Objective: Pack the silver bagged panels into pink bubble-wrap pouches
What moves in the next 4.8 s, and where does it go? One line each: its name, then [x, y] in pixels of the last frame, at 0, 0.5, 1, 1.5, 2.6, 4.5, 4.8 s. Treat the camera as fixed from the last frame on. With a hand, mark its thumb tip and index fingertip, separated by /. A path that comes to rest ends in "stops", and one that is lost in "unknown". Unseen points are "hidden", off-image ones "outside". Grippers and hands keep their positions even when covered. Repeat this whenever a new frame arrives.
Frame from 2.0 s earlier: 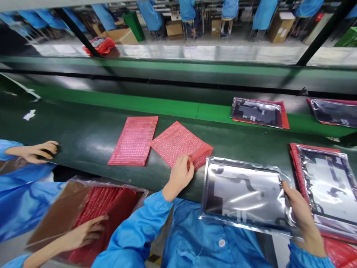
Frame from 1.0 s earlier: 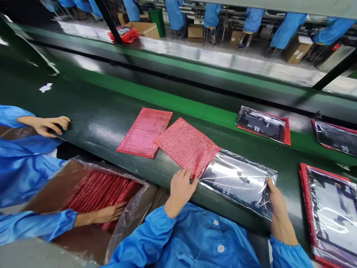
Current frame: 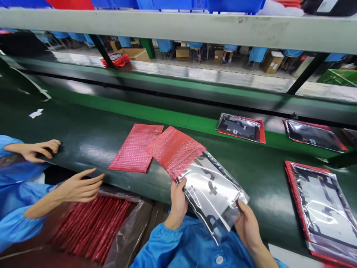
silver bagged panel: [211, 194] [205, 214] [206, 220] [205, 234] [198, 191] hidden hidden
pink bubble-wrap pouch: [175, 151] [207, 159] [214, 165] [211, 180] [198, 221] [88, 152] [88, 152]
silver bagged panel: [239, 127] [239, 127] [239, 127] [239, 127] [239, 127] [220, 181] [222, 186]
pink bubble-wrap pouch: [262, 132] [262, 132] [262, 132] [262, 132] [262, 132] [228, 164] [248, 178]
left hand: [186, 178]/[185, 176] [196, 185]/[197, 181] [191, 184]/[195, 185] [182, 209]/[183, 219] [153, 189]/[140, 218] [200, 191]/[205, 185] [208, 157]/[209, 155]
right hand: [241, 198]/[229, 198] [226, 178]/[222, 176] [228, 196]/[226, 203] [231, 220]/[230, 235] [239, 173]/[246, 191] [238, 195]/[247, 206] [253, 189]/[260, 194]

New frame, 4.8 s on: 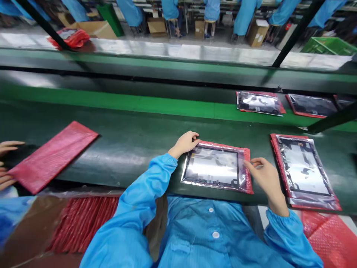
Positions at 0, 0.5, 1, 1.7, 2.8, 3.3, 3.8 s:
silver bagged panel: [214, 167] [215, 167] [219, 173] [223, 179] [221, 154] [222, 155] [230, 179]
pink bubble-wrap pouch: [237, 155] [222, 145] [160, 139] [163, 147] [173, 127] [172, 111] [187, 134]
left hand: [198, 141]/[199, 139] [190, 141]/[189, 142] [155, 165]/[154, 159] [174, 157]/[175, 161] [173, 174]/[175, 181] [192, 126]/[187, 121] [186, 153]/[185, 156]
right hand: [242, 164]/[249, 167] [233, 158]/[240, 165] unknown

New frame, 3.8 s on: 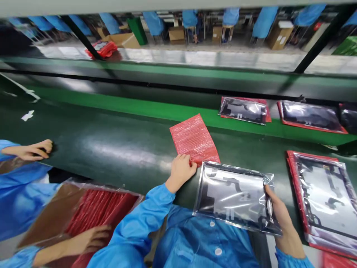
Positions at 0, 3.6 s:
silver bagged panel: [235, 197] [203, 196]
pink bubble-wrap pouch: [194, 141] [197, 194]
left hand: [191, 161]/[190, 164] [152, 171]/[151, 183]
right hand: [261, 186]/[255, 190] [229, 200]/[250, 220]

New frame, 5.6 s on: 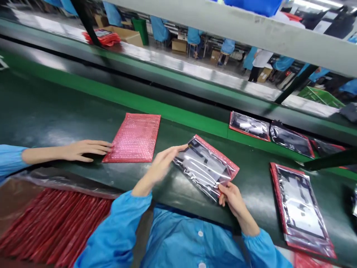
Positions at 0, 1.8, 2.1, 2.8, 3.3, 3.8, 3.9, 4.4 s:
silver bagged panel: [204, 168] [217, 199] [250, 216] [223, 207] [221, 197] [220, 185] [221, 185] [224, 185]
pink bubble-wrap pouch: [220, 158] [195, 158] [175, 151] [174, 150] [176, 155] [178, 152] [179, 153] [189, 151]
left hand: [179, 151]/[187, 149] [187, 153]/[189, 145] [175, 146]/[179, 140] [186, 163]/[185, 166] [187, 174]/[189, 173] [178, 184]/[178, 187] [180, 184]/[179, 189] [200, 186]/[200, 192]
right hand: [217, 182]/[217, 185] [245, 191]/[240, 190] [280, 210]/[278, 210] [251, 192]/[244, 196] [246, 182]/[239, 186] [247, 178]/[239, 184] [249, 179]/[240, 185] [252, 187]/[239, 188]

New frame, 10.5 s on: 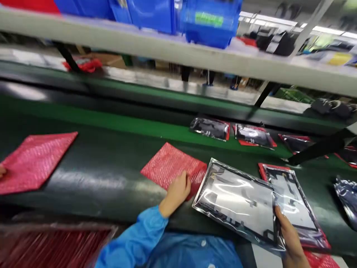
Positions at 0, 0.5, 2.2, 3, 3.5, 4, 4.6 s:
silver bagged panel: [239, 203] [222, 206] [192, 208] [211, 258] outside [205, 264] hidden
pink bubble-wrap pouch: [173, 168] [172, 171] [185, 185] [200, 202] [193, 246] outside [118, 162]
left hand: [189, 185]/[190, 184] [184, 192]/[190, 189] [187, 193]/[190, 191] [189, 229]/[190, 232] outside outside [99, 186]/[107, 188]
right hand: [271, 223]/[273, 216] [246, 202]/[245, 205] unknown

